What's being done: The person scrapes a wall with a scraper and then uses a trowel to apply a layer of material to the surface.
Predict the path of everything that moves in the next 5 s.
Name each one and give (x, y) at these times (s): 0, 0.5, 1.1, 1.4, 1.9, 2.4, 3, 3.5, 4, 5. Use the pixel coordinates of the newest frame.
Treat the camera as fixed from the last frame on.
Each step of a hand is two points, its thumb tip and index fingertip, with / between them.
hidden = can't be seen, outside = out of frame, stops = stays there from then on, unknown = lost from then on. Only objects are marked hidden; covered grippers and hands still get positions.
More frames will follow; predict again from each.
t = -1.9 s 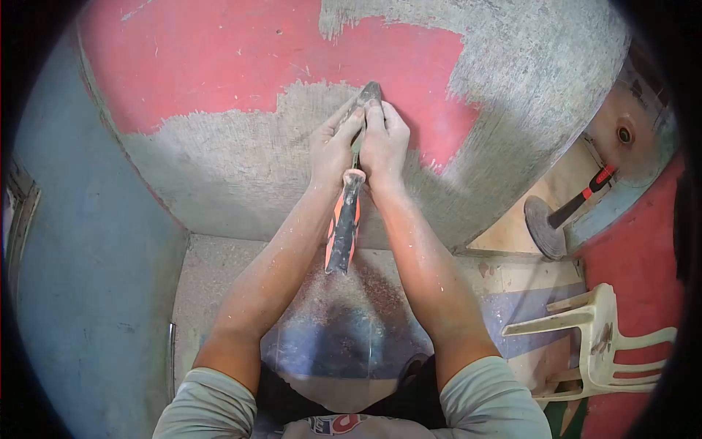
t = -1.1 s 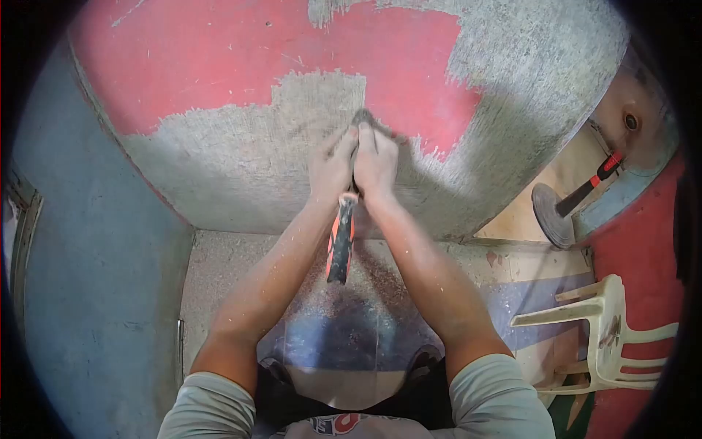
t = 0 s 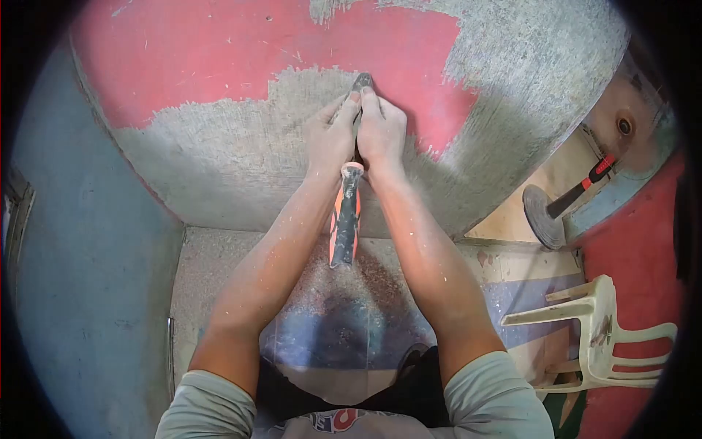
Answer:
scraper trowel with orange and black handle: (352, 176) (350, 178) (350, 202) (357, 176) (353, 186) (352, 182) (351, 195) (349, 200) (353, 207) (358, 210)
left hand: (355, 99)/(356, 96) (356, 102)/(358, 97) (355, 129)/(355, 126) (360, 99)/(360, 96) (359, 113)/(358, 111) (362, 106)/(364, 105) (358, 123)/(355, 120) (358, 127)/(359, 125) (359, 136)/(357, 132) (362, 139)/(363, 136)
right hand: (372, 91)/(360, 112) (371, 97)/(359, 116) (368, 121)/(359, 138) (374, 94)/(364, 114) (374, 102)/(362, 123) (377, 98)/(362, 115) (374, 114)/(363, 134) (371, 120)/(359, 134) (369, 129)/(359, 149) (373, 130)/(364, 147)

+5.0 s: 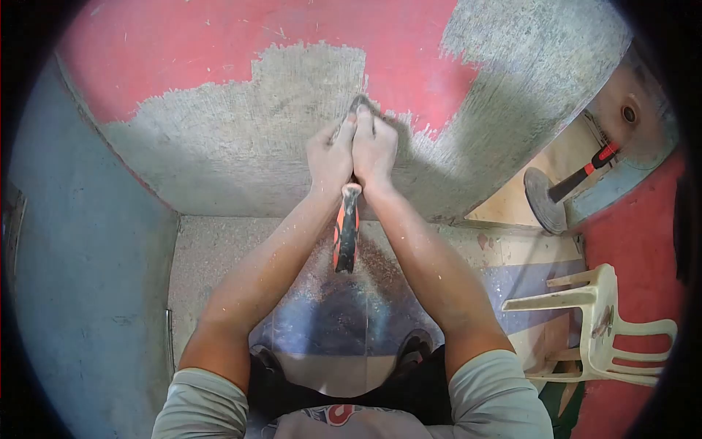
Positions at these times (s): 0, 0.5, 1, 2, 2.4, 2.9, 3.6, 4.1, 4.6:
scraper trowel with orange and black handle: (351, 192) (348, 186) (353, 177) (354, 176) (349, 193) (353, 193) (358, 162) stops
left hand: (353, 118)/(354, 115) (357, 111)/(355, 110) (355, 100)/(357, 97) (358, 100)/(358, 95) (358, 119)/(360, 115) (356, 116)/(357, 113) (365, 86)/(366, 82) stops
right hand: (365, 108)/(356, 126) (368, 101)/(355, 120) (369, 89)/(360, 107) (371, 89)/(360, 109) (370, 109)/(359, 125) (369, 105)/(361, 123) (382, 70)/(364, 91) stops

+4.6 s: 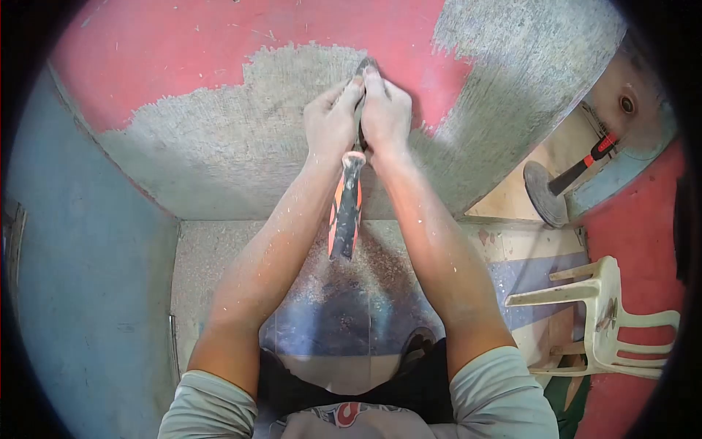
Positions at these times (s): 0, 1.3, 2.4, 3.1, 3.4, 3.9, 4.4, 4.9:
scraper trowel with orange and black handle: (353, 164) (350, 186) (353, 205) (354, 173) (351, 191) (353, 209) (350, 207) (351, 217)
left hand: (357, 86)/(361, 84) (355, 112)/(359, 109) (353, 135)/(358, 131) (360, 95)/(363, 93) (355, 118)/(358, 117) (354, 140)/(357, 139) (351, 140)/(354, 135) (352, 155)/(355, 152)
right hand: (373, 74)/(358, 96) (369, 99)/(359, 117) (366, 122)/(358, 140) (375, 81)/(363, 100) (368, 105)/(359, 122) (365, 129)/(357, 144) (364, 128)/(357, 143) (361, 144)/(356, 158)

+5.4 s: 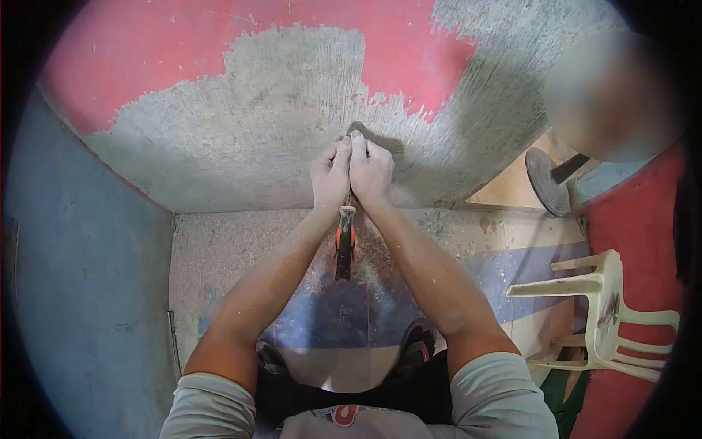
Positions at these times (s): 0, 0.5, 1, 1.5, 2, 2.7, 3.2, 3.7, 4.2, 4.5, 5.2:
scraper trowel with orange and black handle: (347, 212) (346, 192) (349, 200) (348, 199) (352, 188) (349, 186) (344, 203) (344, 190) (350, 200) (361, 198) (357, 203)
left hand: (347, 142)/(355, 144) (344, 109)/(350, 125) (344, 124)/(350, 133) (344, 119)/(349, 127) (349, 108)/(356, 120) (350, 101)/(359, 115) (344, 123)/(348, 137) (344, 109)/(350, 129) (349, 123)/(351, 132) (356, 122)/(360, 135) (354, 127)/(357, 138)
right hand: (357, 131)/(355, 149) (356, 103)/(352, 124) (356, 116)/(353, 137) (357, 111)/(354, 133) (362, 101)/(357, 123) (359, 99)/(356, 119) (355, 116)/(352, 136) (359, 101)/(352, 122) (361, 115)/(358, 135) (368, 115)/(364, 132) (366, 121)/(362, 139)

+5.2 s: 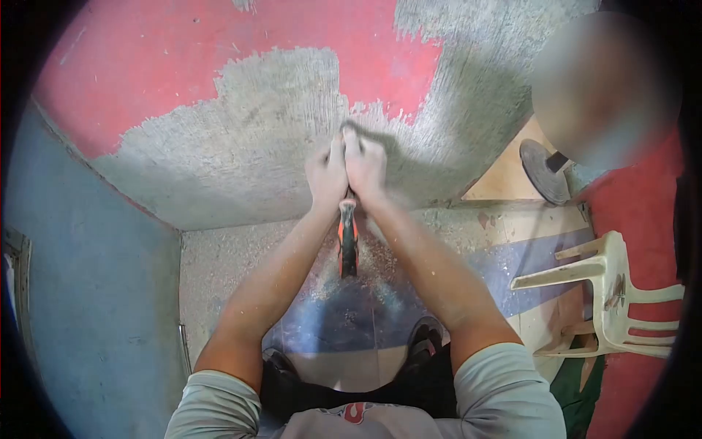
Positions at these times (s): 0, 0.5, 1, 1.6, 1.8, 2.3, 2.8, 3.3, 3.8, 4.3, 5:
scraper trowel with orange and black handle: (348, 206) (350, 210) (349, 192) (353, 205) (356, 194) (356, 205) (362, 191) (365, 206) (371, 189) (372, 199) (339, 225)
left hand: (338, 136)/(343, 146) (342, 138)/(349, 146) (340, 117)/(346, 125) (344, 137)/(352, 148) (346, 122)/(353, 134) (349, 138)/(356, 147) (354, 117)/(361, 126) (357, 137)/(362, 143) (361, 114)/(370, 125) (365, 129)/(372, 134) (334, 156)/(337, 144)
right hand: (349, 130)/(349, 146) (352, 130)/(351, 149) (350, 106)/(350, 125) (356, 126)/(353, 146) (358, 112)/(355, 133) (362, 129)/(358, 147) (367, 108)/(360, 126) (368, 125)/(366, 144) (371, 108)/(366, 125) (375, 119)/(371, 133) (349, 158)/(344, 145)

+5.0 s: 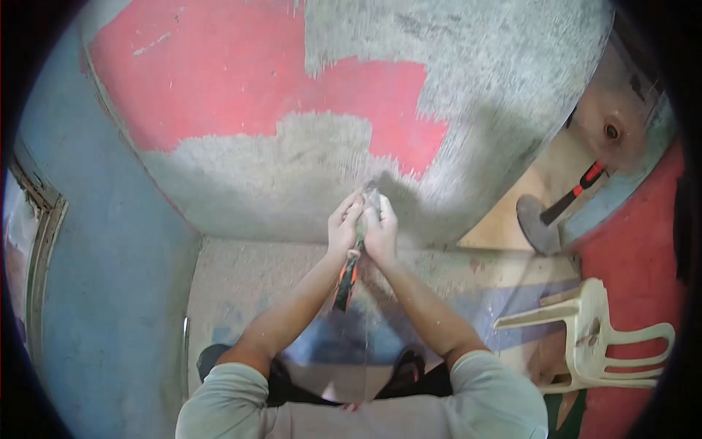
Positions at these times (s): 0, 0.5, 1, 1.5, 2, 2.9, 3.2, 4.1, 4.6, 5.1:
scraper trowel with orange and black handle: (354, 251) (361, 224) (365, 224) (366, 236) (364, 226) (370, 212) (369, 223) stops
left hand: (358, 199)/(361, 190) (362, 174)/(362, 158) (361, 176)/(360, 160) (359, 189)/(357, 173) (360, 178)/(360, 160) (365, 159)/(362, 145) (366, 168)/(362, 153) (361, 172)/(359, 158) (360, 174)/(358, 159) (365, 177)/(363, 163)
right hand: (369, 203)/(366, 192) (373, 170)/(372, 160) (373, 175)/(368, 166) (369, 184)/(364, 176) (371, 174)/(367, 164) (378, 156)/(372, 145) (375, 165)/(370, 156) (372, 169)/(367, 160) (370, 170)/(366, 162) (373, 173)/(368, 165)

